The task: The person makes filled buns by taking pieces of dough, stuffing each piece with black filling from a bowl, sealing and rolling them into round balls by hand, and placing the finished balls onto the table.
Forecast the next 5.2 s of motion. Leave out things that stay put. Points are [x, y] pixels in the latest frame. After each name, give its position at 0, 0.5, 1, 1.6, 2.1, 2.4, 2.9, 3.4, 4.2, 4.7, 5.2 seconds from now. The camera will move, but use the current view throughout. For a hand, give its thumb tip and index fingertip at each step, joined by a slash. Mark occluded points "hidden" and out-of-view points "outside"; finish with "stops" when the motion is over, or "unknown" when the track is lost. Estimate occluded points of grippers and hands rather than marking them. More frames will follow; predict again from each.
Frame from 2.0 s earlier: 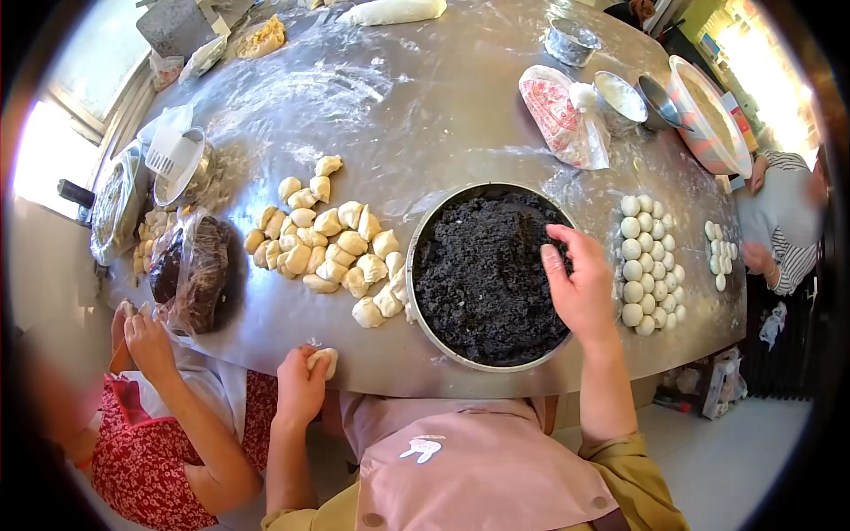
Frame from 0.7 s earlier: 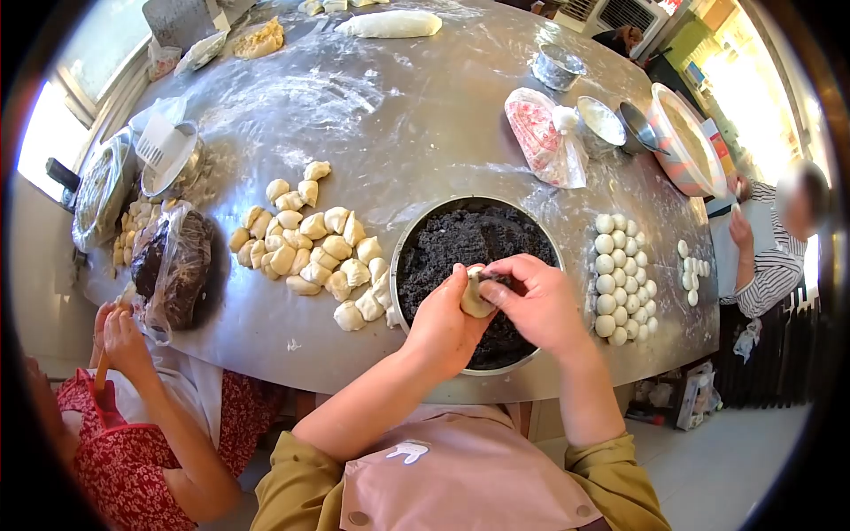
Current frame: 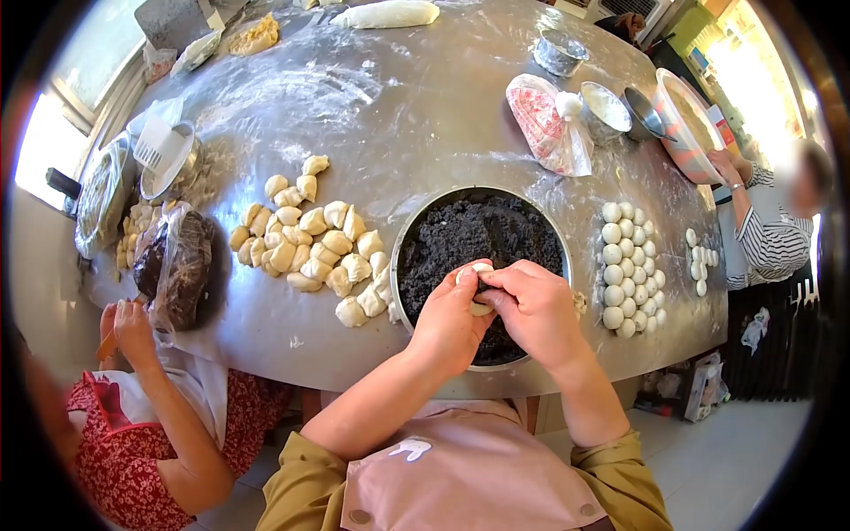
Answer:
pale dough piece: [481, 289] [461, 279] [478, 283] [485, 288] [497, 281] [505, 278] [518, 273] [484, 273] [483, 298] [522, 305] [671, 258]
left hand: [469, 269]/[488, 264] [451, 258]/[474, 251] [466, 260]/[488, 256] [483, 281]/[498, 262] [477, 276]/[494, 252] [472, 294]/[498, 226] [510, 267]/[522, 244] [415, 250]/[465, 205] [445, 293]/[489, 228] [498, 283]/[518, 267] [411, 267]/[432, 257]
right hand: [490, 297]/[489, 277] [520, 264]/[516, 251] [465, 324]/[489, 244] [495, 269]/[478, 256] [540, 250]/[511, 213] [507, 254]/[477, 261] [561, 238]/[539, 191] [509, 274]/[492, 258] [523, 281]/[473, 288] [529, 299]/[503, 269] [679, 247]/[677, 255]

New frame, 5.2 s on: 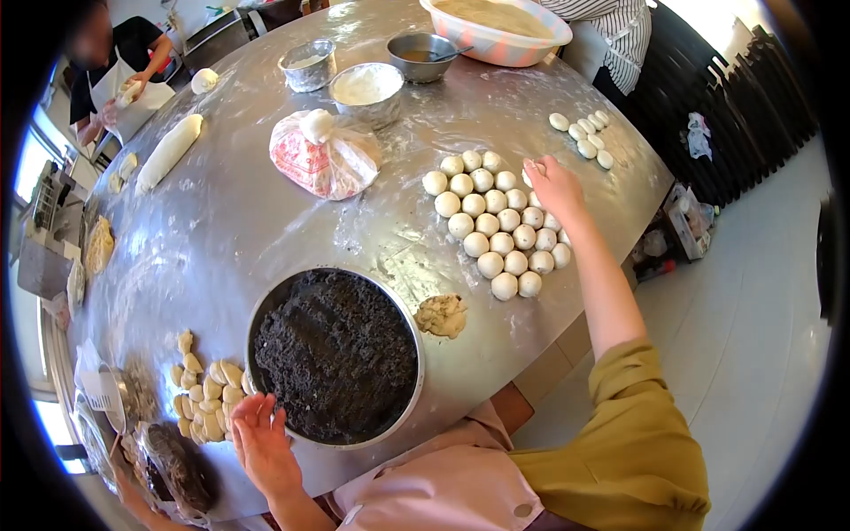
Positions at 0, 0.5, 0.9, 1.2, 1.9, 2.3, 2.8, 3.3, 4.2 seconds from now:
pale dough piece: [276, 438] [276, 438] [276, 438] [276, 438] [276, 438] [276, 436] hidden hidden [285, 416]
left hand: [234, 423]/[246, 402] [234, 437]/[252, 416] [243, 446]/[259, 427] [251, 451]/[263, 434] [232, 451]/[234, 440] [286, 437]/[262, 429] [258, 464]/[256, 460] [267, 462]/[232, 458] [257, 411]/[270, 392]
right hand: [527, 161]/[537, 165] [516, 155]/[529, 161] [454, 118]/[468, 120] [377, 152]/[384, 139] [340, 195]/[341, 175] [360, 276]/[362, 256] [311, 362]/[301, 344] [282, 363]/[265, 349] [294, 386]/[290, 373]

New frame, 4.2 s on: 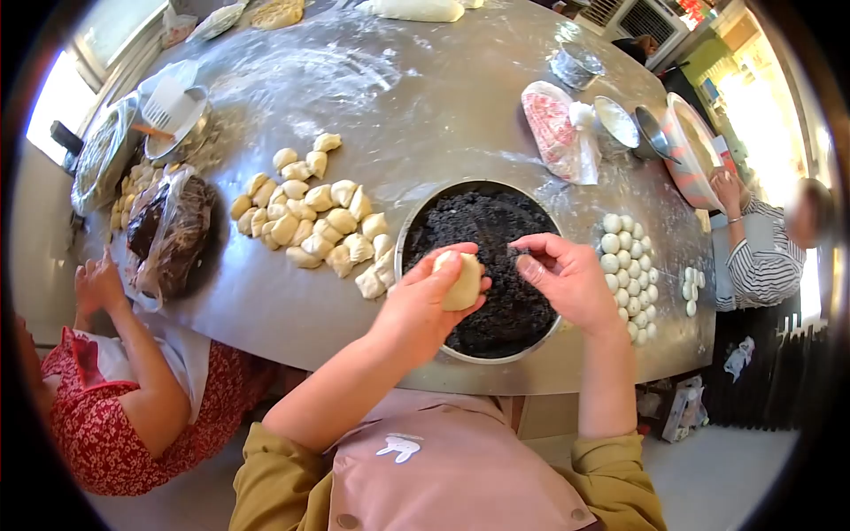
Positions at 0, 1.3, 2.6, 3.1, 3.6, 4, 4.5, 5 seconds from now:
pale dough piece: [458, 280] [500, 270] hidden [536, 266] [498, 256] [488, 276] [492, 269] [503, 279]
left hand: [451, 254]/[471, 250] [492, 249]/[505, 245] [531, 288]/[543, 241] [514, 262]/[527, 242] [464, 217]/[495, 248] [469, 238]/[495, 233] [450, 218]/[502, 218] [503, 265]/[516, 238]
right hand: [519, 263]/[515, 251] [482, 304]/[509, 235] [540, 253]/[506, 232] [557, 234]/[553, 194] [497, 277]/[517, 228] [500, 271]/[475, 257] [530, 261]/[479, 259] [521, 269]/[480, 265]

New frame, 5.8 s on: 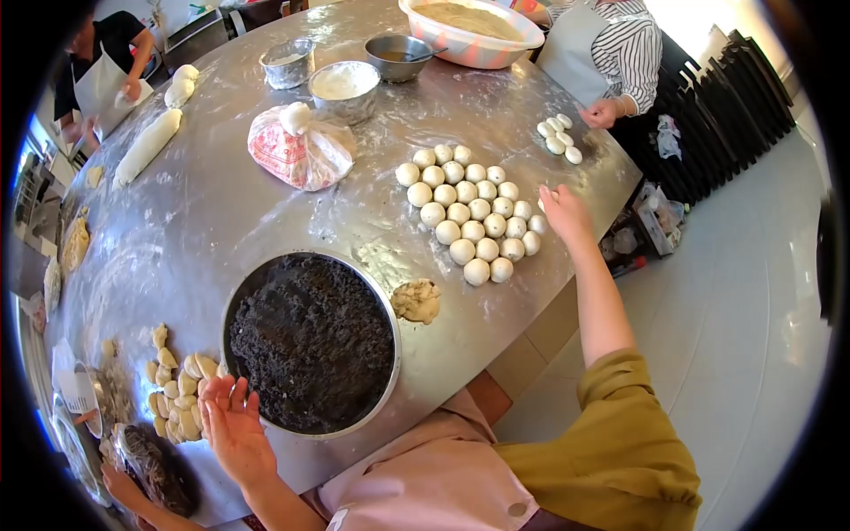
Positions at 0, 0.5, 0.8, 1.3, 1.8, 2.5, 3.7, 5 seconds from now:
pale dough piece: hidden hidden [168, 439] [190, 468] [211, 466] [242, 462] [283, 399] [250, 395]
left hand: [204, 404]/[212, 377] [190, 449]/[189, 437] [189, 453]/[167, 445] [202, 471]/[189, 467] [230, 453]/[206, 444] [253, 465]/[232, 457] [261, 383]/[284, 366] [232, 381]/[244, 366]
right hand: [543, 189]/[556, 196] [555, 175]/[559, 162] [446, 218]/[437, 203] [376, 268]/[371, 252] [324, 287]/[323, 274] [334, 305]/[330, 291] [298, 365]/[296, 351] [271, 372]/[260, 340]

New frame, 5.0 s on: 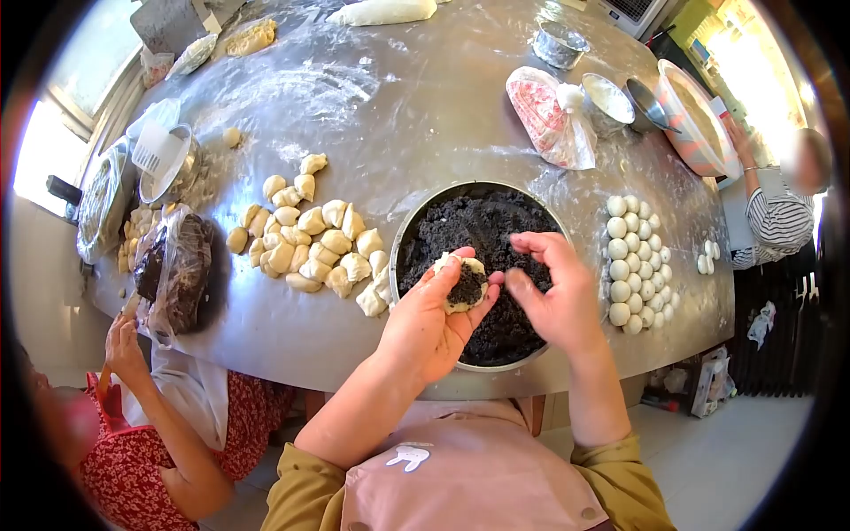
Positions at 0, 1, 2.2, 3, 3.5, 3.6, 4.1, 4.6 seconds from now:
pale dough piece: [462, 283] [498, 280] [522, 284] [476, 281] [477, 294] [485, 292] [482, 305] [472, 293]
left hand: [450, 258]/[471, 254] [503, 283]/[512, 269] [489, 277]/[525, 250] [477, 270]/[498, 239] [453, 257]/[489, 281] [411, 255]/[490, 222] [464, 255]/[502, 279] [463, 263]/[499, 270]
right hand: [507, 278]/[520, 245] [508, 277]/[501, 265] [538, 253]/[543, 203] [502, 279]/[464, 269] [491, 292]/[473, 273] [521, 271]/[483, 277] [506, 283]/[468, 280] [504, 289]/[474, 258]

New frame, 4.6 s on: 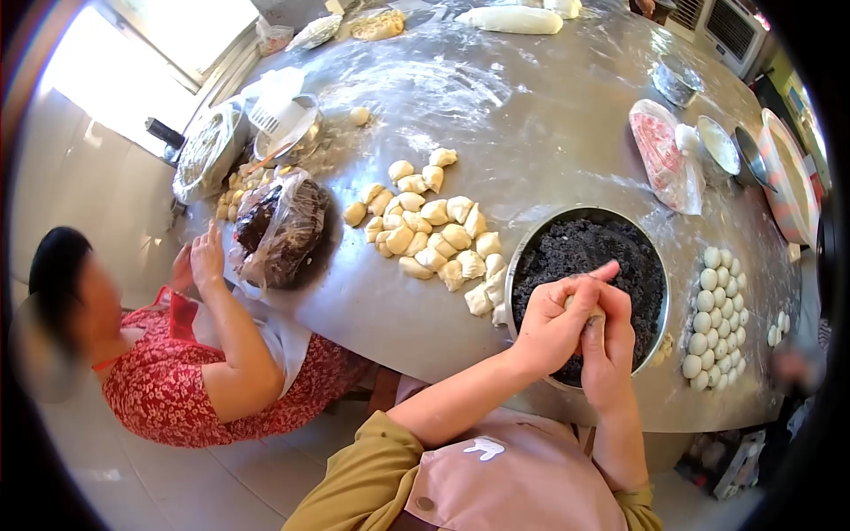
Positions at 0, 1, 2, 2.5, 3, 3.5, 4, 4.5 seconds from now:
pale dough piece: [590, 313] [753, 373] hidden hidden hidden hidden hidden hidden
pale dough piece: [452, 275] [452, 275] [452, 275] [440, 289] [430, 304] [420, 317] [425, 344] [577, 336]
left hand: [591, 284]/[615, 297] [529, 280]/[547, 264] [418, 293]/[405, 278] [442, 299]/[439, 276] [420, 305]/[422, 293] [430, 316]/[416, 279] [421, 336]/[422, 331] [581, 314]/[597, 314]
right hand: [620, 315]/[594, 281] [764, 365]/[755, 375] [697, 313]/[688, 298] [663, 306]/[661, 297] [656, 302]/[658, 294] [602, 328]/[612, 291] [597, 344]/[603, 321] [627, 321]/[629, 310]

